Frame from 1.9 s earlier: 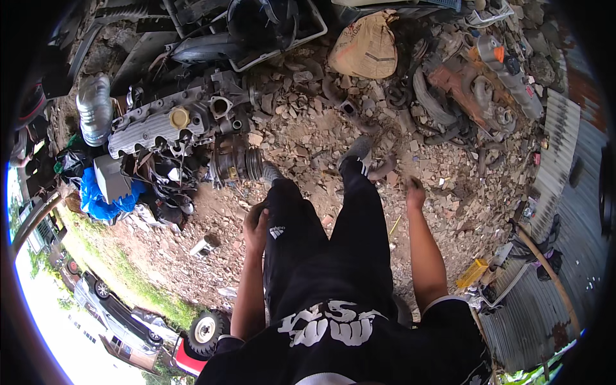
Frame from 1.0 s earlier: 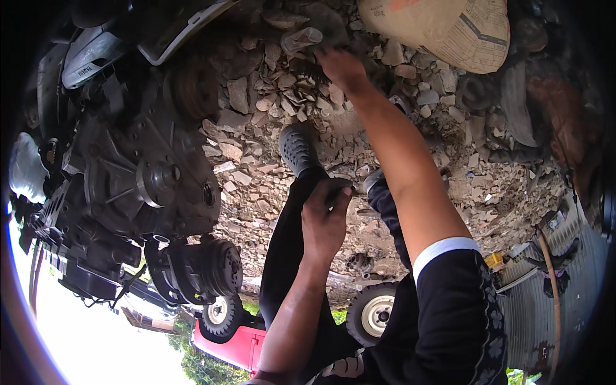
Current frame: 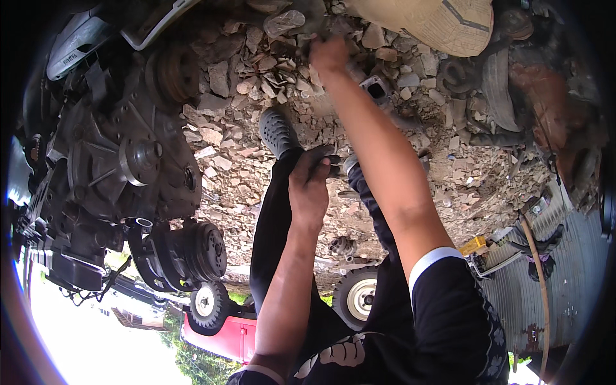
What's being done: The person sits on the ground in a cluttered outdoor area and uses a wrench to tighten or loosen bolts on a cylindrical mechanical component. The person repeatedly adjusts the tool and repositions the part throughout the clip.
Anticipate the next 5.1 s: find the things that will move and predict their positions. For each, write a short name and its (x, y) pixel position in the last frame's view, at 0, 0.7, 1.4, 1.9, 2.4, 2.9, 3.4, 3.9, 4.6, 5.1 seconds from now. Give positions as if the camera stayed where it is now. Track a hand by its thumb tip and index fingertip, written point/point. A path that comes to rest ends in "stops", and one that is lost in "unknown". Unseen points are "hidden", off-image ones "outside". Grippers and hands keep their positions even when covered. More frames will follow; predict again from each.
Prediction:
small silver combination wrench: hidden (483, 259) (368, 323) (323, 336) (338, 338) (367, 326) (391, 314) (386, 302) (376, 281) (365, 243)
left hand: (325, 161)/(329, 151) (368, 290)/(379, 273) (399, 378)/(404, 364) (378, 348)/(379, 339) (390, 342)/(389, 333) (400, 331)/(400, 323) (323, 346)/(323, 342) (324, 333)/(325, 329) (349, 308)/(348, 303) (340, 292)/(338, 287)
right hand: (315, 38)/(315, 41) (487, 256)/(482, 249) (370, 338)/(372, 339) (326, 335)/(329, 336) (338, 339)/(341, 337) (385, 330)/(387, 328) (399, 312)/(397, 314) (394, 330)/(390, 329) (373, 281)/(373, 282) (360, 246)/(361, 241)

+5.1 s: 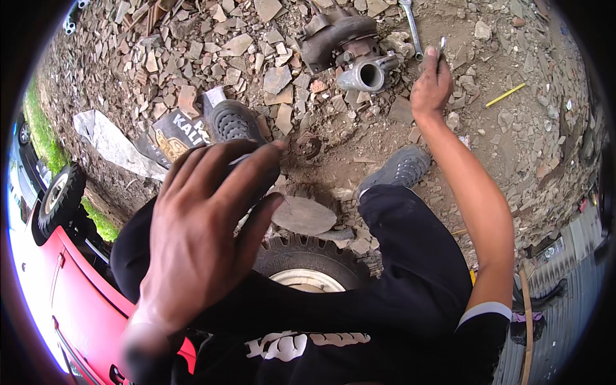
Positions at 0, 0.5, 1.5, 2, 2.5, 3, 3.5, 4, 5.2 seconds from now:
small silver combination wrench: (440, 53) (437, 45) (383, 106) (489, 101) (376, 73) (375, 91) (373, 108) (388, 105) (414, 150)
rusty metal turbocharger: (350, 52) (350, 52) (350, 52) (350, 52) (344, 47) (337, 62) (335, 87) (346, 104) (356, 127)
left hand: (268, 203)/(276, 151) (287, 275)/(307, 231) (236, 311)/(215, 306) (256, 234)/(245, 207) (337, 0)/outside (321, 53)/(306, 28) (306, 119)/(295, 99) (320, 141)/(311, 129) (349, 155)/(347, 123)
right hand: (428, 47)/(418, 62) (425, 38)/(417, 48) (382, 116)/(370, 118) (456, 102)/(455, 104) (358, 74)/(385, 61) (341, 100)/(365, 82) (360, 119)/(377, 104) (386, 116)/(392, 100) (417, 156)/(432, 152)

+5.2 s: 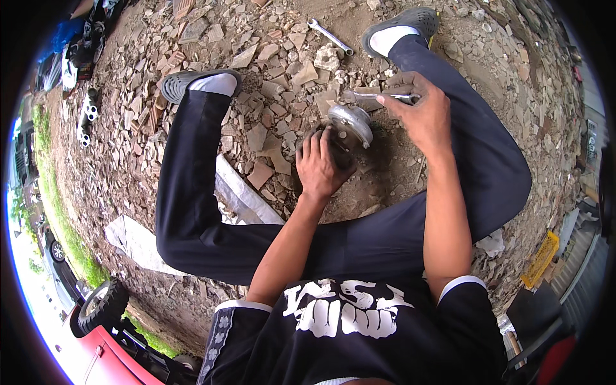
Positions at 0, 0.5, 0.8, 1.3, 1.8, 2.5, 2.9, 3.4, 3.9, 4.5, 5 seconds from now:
small silver combination wrench: (380, 96) (378, 110) (351, 92) (337, 68) (318, 69) (323, 70) (325, 70) (315, 68) (313, 83) hidden hidden
rusty metal turbocharger: (344, 135) (338, 117) (318, 100) (323, 109) (324, 112) (314, 117) (322, 113) (322, 112) (319, 114) (320, 106) (342, 131)
left hand: (350, 162)/(329, 128) (335, 140)/(317, 100) (301, 121)/(282, 83) (305, 130)/(291, 94) (305, 132)/(293, 97) (305, 135)/(293, 96) (306, 133)/(293, 96) (305, 132)/(293, 96) (310, 133)/(292, 97) (318, 126)/(291, 84) (324, 148)/(316, 114)
right hand: (384, 98)/(395, 89) (386, 100)/(381, 103) (361, 79)/(357, 86) (342, 42)/(344, 65) (307, 43)/(325, 62) (300, 90)/(308, 85) (326, 42)/(330, 61) (299, 44)/(318, 56) (298, 55)/(312, 64) (334, 84)/(332, 96) (345, 95)/(352, 104)

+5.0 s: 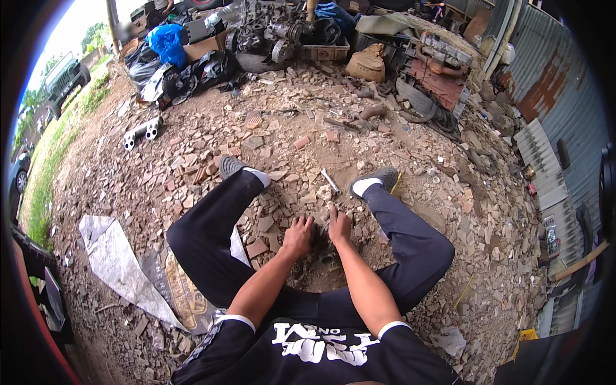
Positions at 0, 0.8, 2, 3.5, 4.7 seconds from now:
small silver combination wrench: hidden (328, 228) (337, 237) (338, 241) (337, 237)
left hand: (307, 244)/(309, 218) (315, 254)/(305, 225) (315, 257)/(308, 224) (323, 258)/(320, 230) (322, 256)/(320, 229)
right hand: (330, 206)/(332, 218) (331, 213)/(335, 222) (342, 223)/(345, 233) (340, 228)/(347, 237) (335, 229)/(339, 236)

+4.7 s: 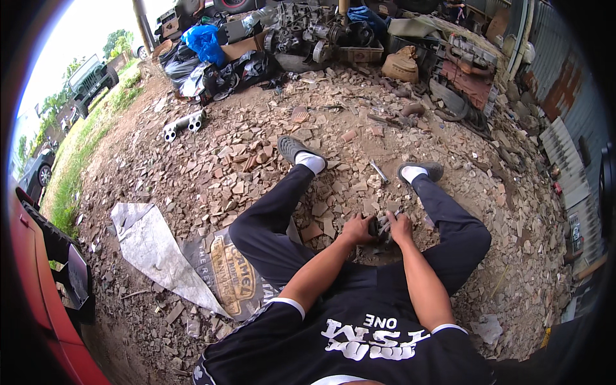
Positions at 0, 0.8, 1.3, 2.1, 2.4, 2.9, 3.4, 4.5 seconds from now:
right hand: (389, 213)/(392, 221) (390, 213)/(396, 224) (385, 212)/(391, 217) (379, 229)/(379, 232) (401, 212)/(398, 221) (391, 211)/(392, 222) (382, 223)/(380, 227) (380, 219)/(384, 225)

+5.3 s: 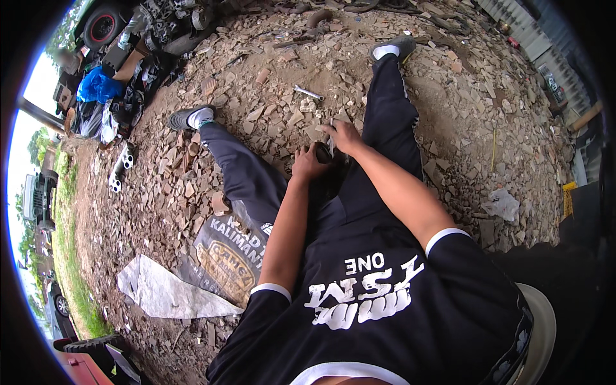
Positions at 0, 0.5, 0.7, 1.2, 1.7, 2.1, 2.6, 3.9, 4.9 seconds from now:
small silver combination wrench: (331, 141) (342, 150) (340, 138) (341, 138) (333, 140) (324, 134) (342, 142) (347, 134) (344, 147)
right hand: (321, 129)/(330, 130) (332, 155)/(337, 154) (331, 136)/(342, 134) (333, 126)/(343, 133) (321, 130)/(333, 132) (313, 129)/(328, 130) (336, 134)/(343, 135) (344, 118)/(347, 129) (338, 150)/(342, 151)

